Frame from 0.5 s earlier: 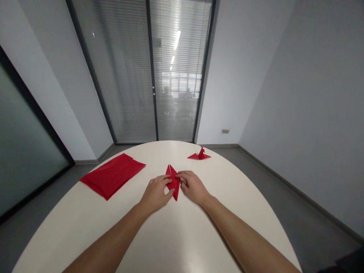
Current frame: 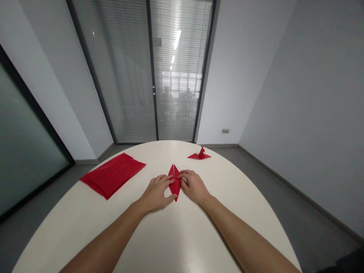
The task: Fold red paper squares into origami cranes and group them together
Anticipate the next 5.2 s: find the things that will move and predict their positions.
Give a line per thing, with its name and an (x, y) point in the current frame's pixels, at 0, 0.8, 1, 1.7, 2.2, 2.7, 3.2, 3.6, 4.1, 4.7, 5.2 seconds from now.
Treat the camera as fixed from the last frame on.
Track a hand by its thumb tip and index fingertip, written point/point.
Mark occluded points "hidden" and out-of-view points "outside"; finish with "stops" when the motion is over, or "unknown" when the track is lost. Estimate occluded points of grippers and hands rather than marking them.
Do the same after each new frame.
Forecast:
partly folded red origami paper: (175, 182) (175, 183) (175, 183) (176, 182) (175, 182) (176, 182) (177, 180) (178, 180) (179, 176) stops
left hand: (175, 195)/(176, 181) (176, 197)/(178, 180) (176, 197)/(178, 183) (174, 192)/(178, 184) (176, 193)/(178, 184) (171, 190)/(177, 182) (170, 188)/(179, 184) (169, 191)/(181, 184) (173, 196)/(179, 182) (173, 188)/(175, 182) (169, 185)/(170, 184)
right hand: (183, 180)/(177, 179) (181, 180)/(178, 173) (181, 179)/(177, 176) (183, 181)/(176, 173) (182, 182)/(178, 182) (181, 181)/(177, 182) (182, 179)/(177, 177) (183, 178)/(178, 176) (178, 186)/(173, 174) (177, 188)/(179, 172) (179, 185)/(183, 170)

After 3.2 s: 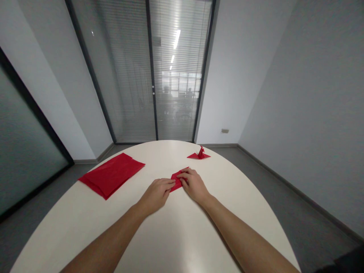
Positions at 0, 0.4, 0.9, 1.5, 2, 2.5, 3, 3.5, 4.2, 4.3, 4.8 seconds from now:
left hand: (169, 188)/(179, 184) (169, 191)/(180, 185) (173, 196)/(179, 182) (172, 189)/(175, 182) (168, 185)/(170, 184) (173, 189)/(178, 184) (173, 189)/(177, 183) (168, 186)/(172, 186) (162, 180)/(166, 179) (162, 179)/(166, 179) (169, 185)/(170, 183)
right hand: (182, 179)/(177, 177) (183, 179)/(178, 176) (178, 186)/(172, 174) (176, 188)/(179, 172) (178, 185)/(182, 170) (178, 189)/(177, 173) (179, 189)/(174, 176) (183, 184)/(176, 178) (186, 185)/(173, 176) (185, 184)/(174, 175) (182, 178)/(176, 178)

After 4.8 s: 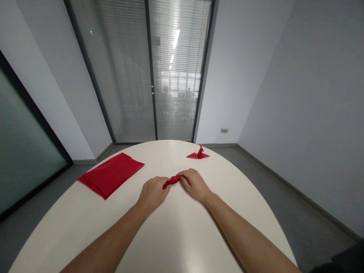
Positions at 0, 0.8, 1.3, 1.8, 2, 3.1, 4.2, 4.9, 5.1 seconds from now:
left hand: (169, 184)/(170, 182) (165, 177)/(167, 183) (166, 181)/(165, 187) (167, 185)/(172, 184) (171, 186)/(175, 185) (165, 186)/(175, 187) (172, 191)/(179, 187) (170, 184)/(173, 184) (169, 184)/(171, 184)
right hand: (182, 177)/(176, 177) (183, 171)/(184, 167) (186, 172)/(188, 165) (178, 182)/(174, 177) (179, 181)/(174, 177) (183, 180)/(179, 181) (182, 184)/(175, 178) (181, 186)/(176, 187) (181, 186)/(175, 188)

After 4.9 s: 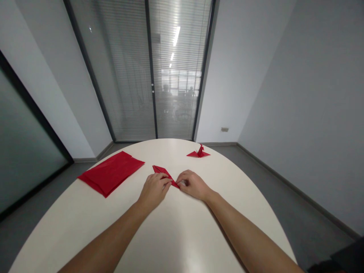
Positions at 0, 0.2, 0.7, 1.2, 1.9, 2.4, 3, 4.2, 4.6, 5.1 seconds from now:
partly folded red origami paper: (167, 177) (166, 177) (166, 178) (165, 179) (166, 181) (167, 181) (173, 179) (171, 180) stops
right hand: (181, 184)/(176, 185) (181, 184)/(176, 185) (179, 186)/(173, 186) (180, 184)/(173, 185) (186, 182)/(178, 180) (171, 194)/(171, 175) (173, 187)/(176, 172) (177, 182)/(172, 182) stops

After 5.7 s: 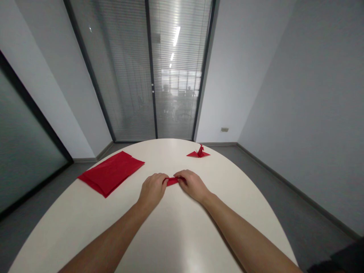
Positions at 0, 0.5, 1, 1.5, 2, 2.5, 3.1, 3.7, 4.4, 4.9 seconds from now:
partly folded red origami paper: (171, 181) (167, 172) (169, 175) (168, 176) (169, 176) (169, 175) (170, 179) (171, 180) (169, 173) (169, 171)
left hand: (165, 180)/(168, 181) (163, 173)/(165, 171) (169, 178)/(170, 169) (170, 178)/(168, 168) (169, 177)/(167, 168) (170, 177)/(168, 169) (172, 178)/(170, 172) (172, 180)/(171, 175) (162, 176)/(165, 174) (163, 176)/(166, 178)
right hand: (180, 180)/(174, 177) (177, 175)/(184, 157) (176, 176)/(180, 171) (174, 178)/(173, 175) (171, 184)/(169, 180) (174, 180)/(177, 175) (175, 176)/(177, 178) (183, 166)/(183, 169) (181, 170)/(183, 167) (182, 171)/(181, 169)

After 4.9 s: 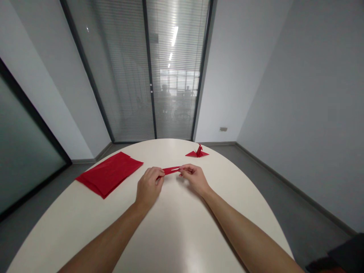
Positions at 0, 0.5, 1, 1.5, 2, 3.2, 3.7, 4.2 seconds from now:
partly folded red origami paper: (167, 171) (169, 174) (168, 175) (167, 177) (167, 178) (168, 179) (168, 181) (172, 183)
left hand: (162, 176)/(165, 178) (162, 177)/(165, 176) (162, 177)/(164, 176) (164, 176)/(166, 174) (164, 176)/(166, 175) (164, 177)/(167, 176) (163, 177)/(166, 178) (165, 187)/(174, 187)

